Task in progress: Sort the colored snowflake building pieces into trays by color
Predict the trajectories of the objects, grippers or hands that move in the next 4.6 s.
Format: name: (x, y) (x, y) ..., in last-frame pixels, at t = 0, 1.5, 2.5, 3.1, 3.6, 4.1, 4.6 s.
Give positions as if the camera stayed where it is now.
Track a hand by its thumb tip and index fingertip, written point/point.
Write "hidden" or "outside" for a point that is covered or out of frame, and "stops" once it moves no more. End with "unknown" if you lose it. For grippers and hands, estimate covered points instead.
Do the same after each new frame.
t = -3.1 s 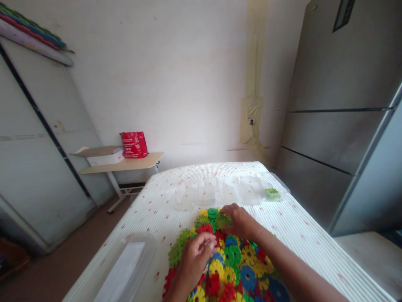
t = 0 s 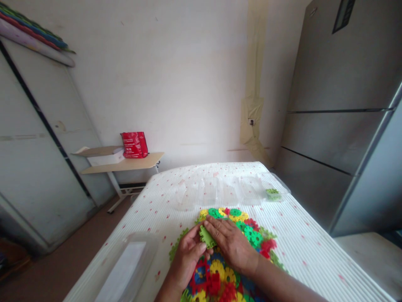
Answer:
light green toothed plate piece: (207, 237) (208, 237) (272, 183) (274, 191) stops
left hand: (206, 244)/(208, 221) (206, 245)/(203, 218) (205, 234)/(202, 223) (204, 234)/(203, 225) (200, 234)/(201, 229) (193, 232)/(195, 227) (208, 243)/(204, 225)
right hand: (214, 243)/(204, 223) (214, 250)/(205, 226) (276, 190)/(270, 178) (276, 186)/(272, 178) (261, 218)/(255, 215) (250, 226)/(246, 225) (248, 225)/(246, 228)

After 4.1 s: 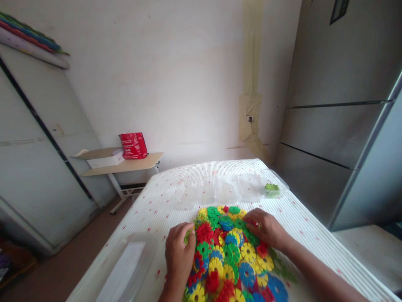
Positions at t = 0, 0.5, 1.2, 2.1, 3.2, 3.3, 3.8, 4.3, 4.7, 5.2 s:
light green open frame piece: hidden hidden hidden hidden (206, 238) (206, 236) (179, 222) (174, 222) (175, 223) (178, 223)
left hand: (192, 231)/(194, 226) (207, 242)/(203, 223) (206, 241)/(212, 233) (205, 248)/(210, 238) (208, 241)/(211, 234) (206, 239)/(210, 235) (178, 226)/(179, 220) (172, 225)/(175, 220) (172, 225)/(175, 221) (176, 225)/(179, 222)
right hand: (248, 224)/(244, 222) (246, 223)/(245, 225) (246, 223)/(244, 227) (246, 223)/(244, 227) (245, 223)/(244, 227) (245, 223)/(244, 227) (245, 223)/(243, 227) (245, 221)/(243, 225) (225, 218)/(220, 222) (208, 220)/(204, 222)

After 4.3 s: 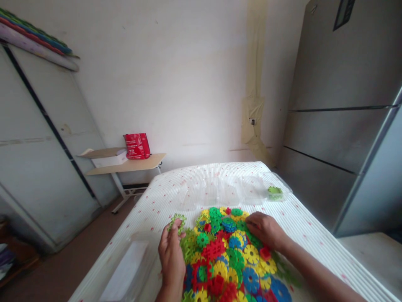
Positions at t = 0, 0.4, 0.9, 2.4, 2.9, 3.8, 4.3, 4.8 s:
light green open frame piece: (177, 222) (178, 223) (181, 223) (198, 223) (199, 223) (238, 193) (272, 182) (274, 188)
left hand: (175, 225)/(178, 220) (175, 225)/(178, 221) (180, 224)/(182, 222) (192, 226)/(192, 219) (192, 227)/(194, 219) (193, 227)/(196, 223) stops
right hand: (247, 223)/(246, 227) (227, 220)/(222, 223) (210, 221)/(207, 223) (203, 233)/(201, 227) (202, 235)/(200, 223) (239, 198)/(239, 187) (269, 183)/(276, 180) (271, 179)/(277, 179)

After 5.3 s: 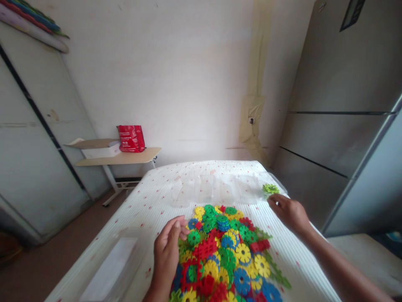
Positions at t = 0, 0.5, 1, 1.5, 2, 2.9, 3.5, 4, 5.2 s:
light green window grid piece: hidden hidden (184, 239) (184, 234) (188, 236) (197, 228) (198, 227) (198, 228) (190, 237)
light green square building piece: hidden hidden hidden (182, 238) (185, 241) (167, 235) (166, 238) (175, 240) (184, 237)
left hand: (179, 222)/(184, 219) (175, 243)/(179, 227) (180, 252)/(186, 228) (185, 242)/(178, 214) (189, 247)/(180, 215) (174, 231)/(174, 230) (176, 230)/(177, 227) (174, 232)/(178, 227) (183, 238)/(180, 221)
right hand: (270, 200)/(270, 204) (257, 223)/(257, 227) (253, 225)/(255, 230) (252, 220)/(251, 222) (197, 234)/(193, 232) (203, 224)/(200, 222) (204, 222)/(204, 219) (205, 226)/(206, 223) (205, 237)/(191, 233)

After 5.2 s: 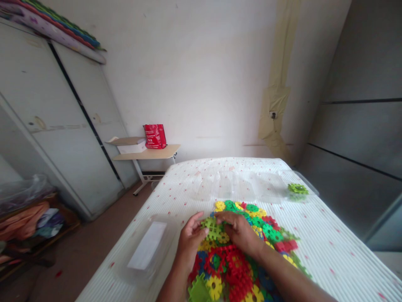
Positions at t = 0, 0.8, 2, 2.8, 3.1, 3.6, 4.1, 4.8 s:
light green window grid piece: (214, 228) (212, 228) (289, 173) (295, 186) (295, 186) hidden hidden hidden
light green square building piece: (208, 226) (209, 228) (289, 173) (297, 187) hidden hidden hidden hidden
left hand: (208, 228)/(203, 213) (206, 230)/(205, 211) (200, 222)/(196, 212) (198, 221)/(194, 212) (199, 223)/(199, 218) (208, 295)/(210, 251) (227, 280)/(217, 230) (208, 226)/(209, 208)
right hand: (228, 229)/(215, 224) (218, 242)/(208, 221) (287, 176)/(292, 171) (294, 168)/(298, 170) (279, 199)/(279, 198) (246, 228)/(244, 233) (229, 226)/(224, 227) (231, 229)/(225, 221)

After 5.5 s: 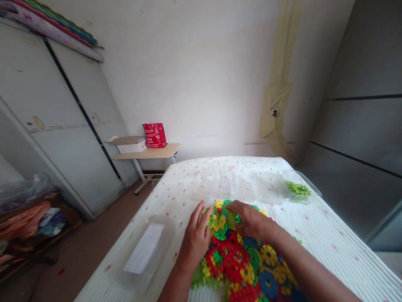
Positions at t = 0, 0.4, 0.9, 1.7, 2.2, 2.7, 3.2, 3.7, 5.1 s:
light green solid square piece: (231, 218) (232, 211) (223, 217) (218, 224) (217, 223) (214, 226) (281, 174) (295, 186) (295, 186)
light green notched building piece: (210, 217) (205, 212) (206, 214) (216, 225) (214, 223) (213, 226) (282, 174) (297, 188) (297, 188)
left hand: (203, 226)/(212, 207) (200, 220)/(202, 208) (198, 216)/(201, 212) (210, 221)/(215, 225) (215, 227)/(213, 227) (215, 225)/(213, 226) (205, 219)/(204, 217) (201, 219)/(200, 217) (208, 226)/(208, 221)
right hand: (239, 226)/(224, 211) (240, 218)/(228, 206) (228, 211)/(229, 218) (221, 213)/(224, 221) (222, 213)/(222, 218) (217, 229)/(211, 218) (282, 182)/(278, 170) (289, 176)/(290, 169) (219, 275)/(222, 281)

